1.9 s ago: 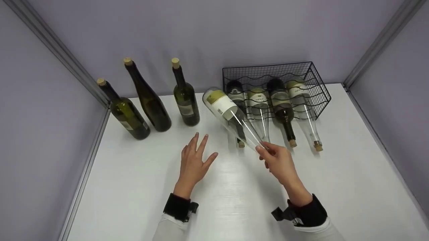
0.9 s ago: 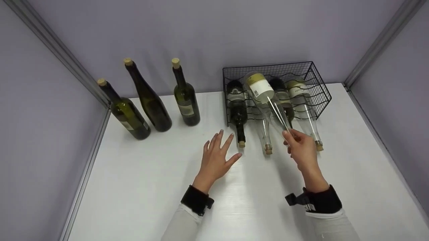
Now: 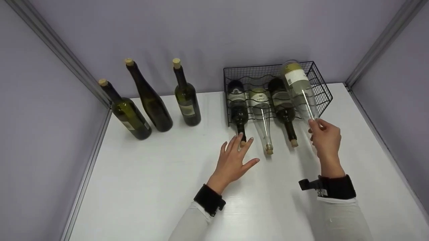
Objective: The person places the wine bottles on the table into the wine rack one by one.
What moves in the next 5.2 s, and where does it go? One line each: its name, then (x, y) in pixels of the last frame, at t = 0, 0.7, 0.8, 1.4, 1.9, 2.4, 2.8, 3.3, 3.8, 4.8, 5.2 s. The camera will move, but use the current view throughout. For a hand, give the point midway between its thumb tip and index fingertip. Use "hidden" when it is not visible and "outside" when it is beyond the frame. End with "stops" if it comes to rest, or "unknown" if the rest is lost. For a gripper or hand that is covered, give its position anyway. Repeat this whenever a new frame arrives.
clear glass wine bottle with white label: (303, 91) (317, 89) stops
right hand: (312, 118) (323, 112) (323, 112) (325, 110) (324, 109) (325, 109) (326, 109) (326, 109) (328, 110) (303, 116) (282, 122)

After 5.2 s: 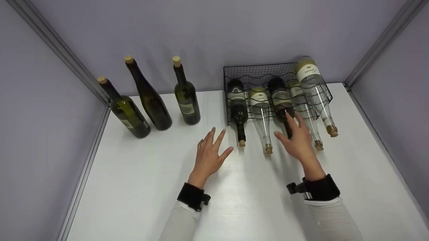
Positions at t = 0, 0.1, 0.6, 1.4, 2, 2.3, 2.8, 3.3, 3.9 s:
left hand: (229, 138) (224, 135) (206, 125) (188, 107) (186, 98) (185, 97) (185, 96) (188, 98) (191, 102)
right hand: (282, 122) (274, 124) (251, 130) (231, 133) (228, 132) (226, 132) (223, 132) (224, 131) (226, 129)

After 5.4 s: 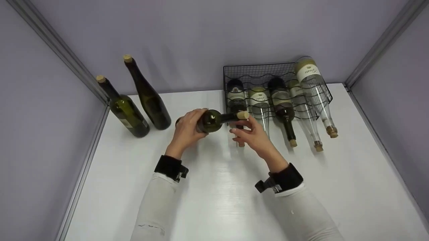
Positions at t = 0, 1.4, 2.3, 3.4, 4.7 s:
dark green labeled wine bottle with cork: (206, 122) (211, 131) (210, 125) (234, 106) (274, 96)
left hand: (208, 120) (214, 129) (207, 124) (227, 127) (252, 135)
right hand: (236, 120) (231, 144) (230, 138) (252, 126) (284, 115)

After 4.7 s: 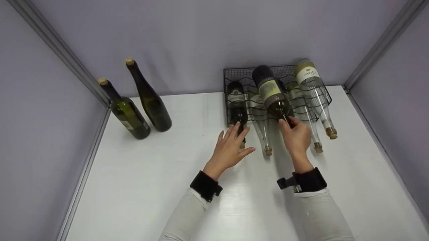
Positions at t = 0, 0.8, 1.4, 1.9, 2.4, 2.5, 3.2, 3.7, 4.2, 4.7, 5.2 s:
dark green labeled wine bottle with cork: (274, 98) (287, 95) (288, 93) stops
right hand: (284, 117) (295, 113) (296, 111) (295, 110) (293, 111) (292, 110) (295, 108) (292, 112) (286, 119) (266, 128) (245, 136)

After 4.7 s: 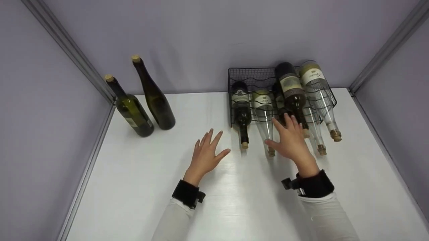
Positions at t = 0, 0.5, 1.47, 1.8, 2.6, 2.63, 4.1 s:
left hand: (226, 139) (206, 137) (146, 126) (134, 121) (129, 108) (129, 108) (139, 110)
right hand: (270, 129) (248, 136) (226, 146) (222, 146) (215, 149) stops

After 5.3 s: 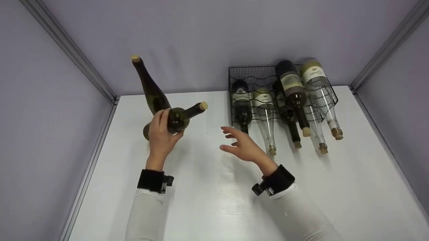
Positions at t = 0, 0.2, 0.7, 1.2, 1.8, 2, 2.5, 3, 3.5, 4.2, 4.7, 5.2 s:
dark green labeled wine bottle with cork: (172, 121) (179, 125) (193, 132) (200, 133) (202, 132) (202, 132) (206, 126) (212, 118) (225, 108) (245, 102) (258, 100) (268, 97)
left hand: (178, 118) (184, 122) (197, 130) (206, 131) (208, 131) (209, 130) (209, 127) (209, 125) (221, 130) (235, 132) (242, 132) unknown
right hand: (221, 136) (223, 130) (224, 128) (220, 139) (221, 139) (221, 139) (224, 138) (229, 134) (241, 128) (256, 122) (266, 120) (273, 117)

